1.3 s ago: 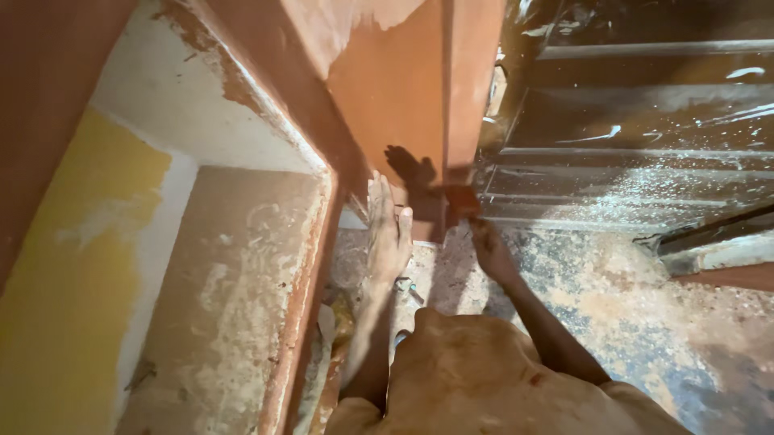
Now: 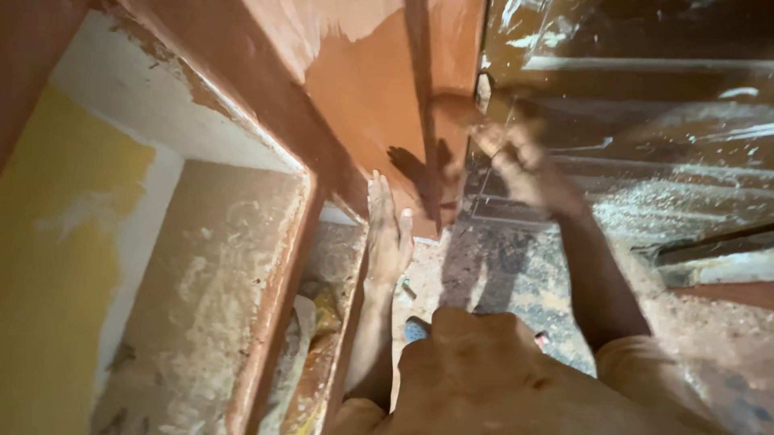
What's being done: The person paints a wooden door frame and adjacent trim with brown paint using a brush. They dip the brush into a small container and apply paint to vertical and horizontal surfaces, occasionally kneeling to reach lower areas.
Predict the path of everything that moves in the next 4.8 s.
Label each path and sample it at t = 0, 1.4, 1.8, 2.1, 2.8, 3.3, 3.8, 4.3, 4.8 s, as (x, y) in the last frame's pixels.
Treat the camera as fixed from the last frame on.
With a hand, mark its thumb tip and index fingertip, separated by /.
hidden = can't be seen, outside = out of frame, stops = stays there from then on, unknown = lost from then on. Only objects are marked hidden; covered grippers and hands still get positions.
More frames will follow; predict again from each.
wide paintbrush with wooden handle: (466, 118) (448, 166) (443, 170) (441, 86) (454, 183) (494, 74) (457, 195) (470, 94) (447, 220)
left hand: (407, 208)/(378, 176) (407, 200)/(370, 178) (409, 199)/(371, 176) (410, 196)/(371, 172) (414, 194)/(377, 170) (412, 193)/(374, 168) (414, 187)/(380, 162) (408, 187)/(375, 160) (390, 191)/(361, 164)
right hand: (497, 159)/(488, 137) (458, 185)/(452, 167) (476, 191)/(461, 166) (489, 120)/(479, 102) (460, 201)/(456, 187) (497, 149)/(499, 120) (466, 220)/(461, 209) (497, 154)/(494, 121) (461, 238)/(460, 225)

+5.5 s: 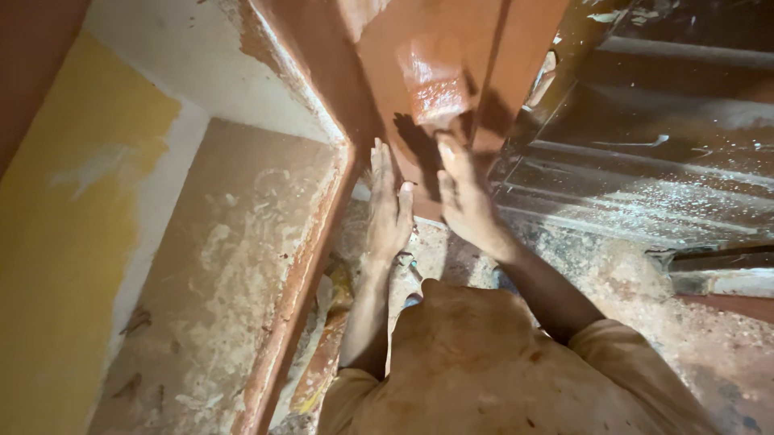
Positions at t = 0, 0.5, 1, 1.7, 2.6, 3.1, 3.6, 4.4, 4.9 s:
wide paintbrush with wooden handle: (440, 106) (424, 191) (456, 105) (483, 128) (479, 170) (489, 129) (475, 169) (467, 214) (519, 92)
left hand: (411, 182)/(381, 147) (404, 185)/(379, 151) (418, 182)/(394, 147) (430, 179)/(406, 143) (433, 171)/(409, 135) (438, 171)/(411, 133) (437, 172)/(409, 134) (426, 175)/(398, 139) (428, 176)/(398, 140)
right hand: (442, 172)/(444, 136) (419, 209)/(416, 194) (463, 176)/(464, 144) (502, 197)/(499, 160) (497, 205)/(496, 183) (489, 190)/(500, 158) (483, 210)/(484, 187) (471, 240)/(476, 219) (529, 190)/(536, 141)

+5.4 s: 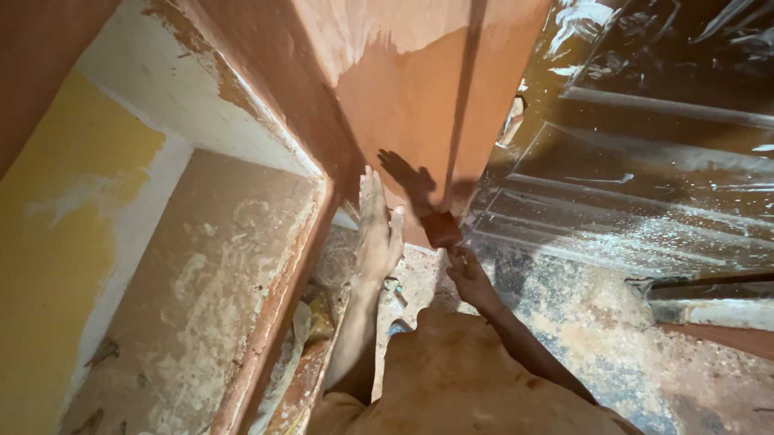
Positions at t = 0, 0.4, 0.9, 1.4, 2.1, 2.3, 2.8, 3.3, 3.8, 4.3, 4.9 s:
wide paintbrush with wooden handle: (445, 236) (497, 147) (444, 222) (410, 139) (361, 201) (354, 184) (333, 154) (354, 156) (373, 201) (343, 136) (392, 213)
left hand: (401, 207)/(372, 176) (404, 209)/(377, 176) (397, 207)/(371, 176) (385, 212)/(360, 181) (324, 218)/(289, 189) (318, 215)/(278, 187) (311, 204)/(269, 184) (322, 204)/(272, 186) (326, 206)/(275, 186) stops
right hand: (448, 263)/(454, 243) (501, 226)/(510, 189) (450, 254)/(453, 234) (437, 208)/(427, 166) (382, 228)/(381, 206) (382, 204)/(375, 192) (364, 183)/(356, 164) (393, 184)/(372, 169) (396, 214)/(385, 199) (397, 163)/(381, 145) (415, 230)/(409, 211)

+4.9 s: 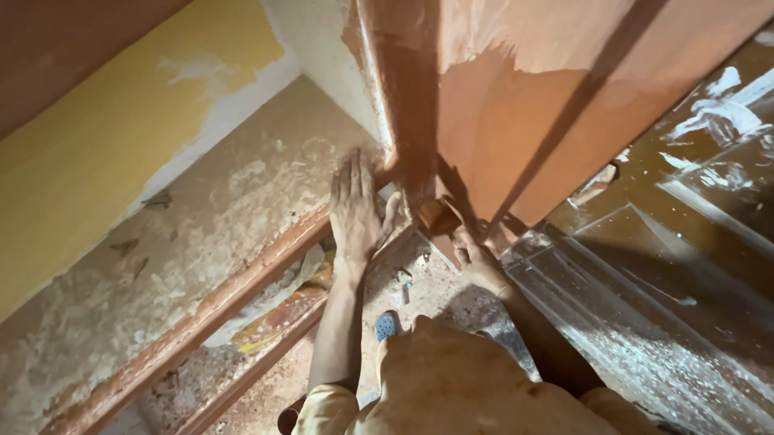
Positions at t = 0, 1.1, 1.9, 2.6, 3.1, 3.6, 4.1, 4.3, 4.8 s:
wide paintbrush with wooden handle: (443, 222) (497, 217) (467, 248) (510, 112) (480, 214) (527, 172) (478, 235) (496, 175) (494, 235)
left hand: (397, 192)/(360, 152) (468, 207)/(450, 159) (464, 207)/(446, 161) (455, 211)/(436, 163) (462, 215)/(442, 165) (473, 219)/(455, 170) stops
right hand: (458, 247)/(460, 228) (489, 255)/(495, 237) (461, 279)/(463, 264) (483, 193)/(499, 156) (464, 237)/(472, 229) (493, 234)/(512, 204) (462, 255)/(476, 235) (486, 241)/(499, 210) (474, 273)/(490, 247)

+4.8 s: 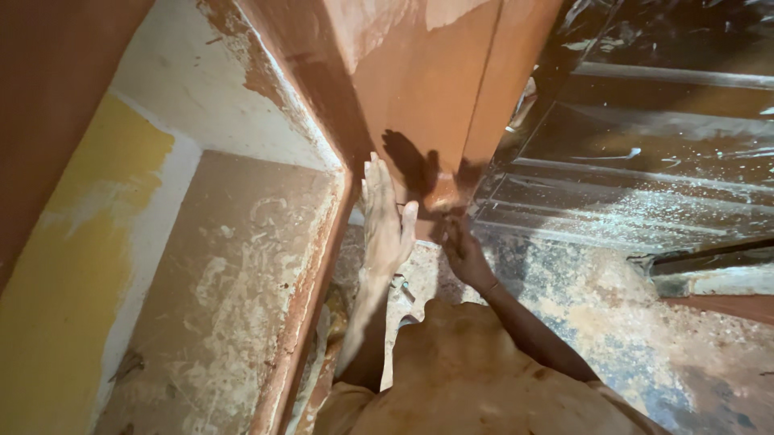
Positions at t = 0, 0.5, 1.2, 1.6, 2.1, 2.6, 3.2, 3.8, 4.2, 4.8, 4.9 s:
wide paintbrush with wooden handle: (445, 199) (478, 145) (467, 217) (484, 143) (475, 98) (462, 174) (459, 140) (481, 151) (509, 85) (480, 187) (489, 158)
left hand: (413, 198)/(376, 161) (418, 200)/(384, 159) (433, 198)/(395, 160) (436, 199)/(397, 163) (444, 192)/(401, 161) (457, 190)/(414, 159) (457, 192)/(415, 160) (459, 192)/(419, 158) (454, 188)/(415, 152) (440, 197)/(404, 159) (441, 196)/(407, 158)
right hand: (443, 242)/(447, 212) (493, 219)/(495, 185) (478, 240)/(483, 223) (519, 173)/(510, 149) (490, 141)/(496, 125) (484, 202)/(478, 182) (479, 172)/(480, 148) (499, 199)/(491, 173) (517, 152)/(521, 127) (482, 203)/(483, 198) (498, 182)/(480, 169)

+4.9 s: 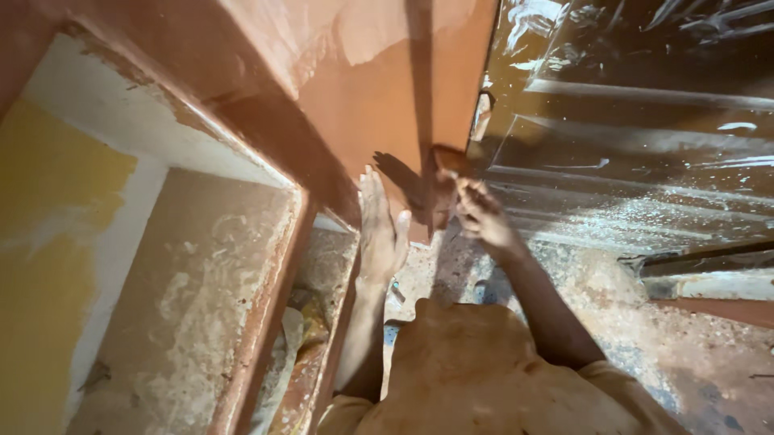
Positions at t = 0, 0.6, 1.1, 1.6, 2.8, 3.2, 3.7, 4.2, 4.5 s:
wide paintbrush with wooden handle: (453, 169) (458, 152) (448, 178) (468, 103) (439, 136) (423, 226) (409, 165) (403, 207) (398, 227)
left hand: (406, 209)/(373, 174) (402, 208)/(366, 172) (398, 207)/(364, 173) (399, 205)/(365, 171) (386, 209)/(350, 176) (378, 212)/(343, 181) (374, 217)/(341, 185) (367, 223)/(336, 192) (365, 224)/(333, 192)
right hand: (463, 192)/(446, 180) (457, 193)/(453, 184) (463, 203)/(460, 198) (511, 140)/(505, 139) (455, 198)/(460, 162) (432, 250)/(434, 244) (443, 224)/(428, 210) (393, 235)/(391, 221) (395, 247)/(391, 241)

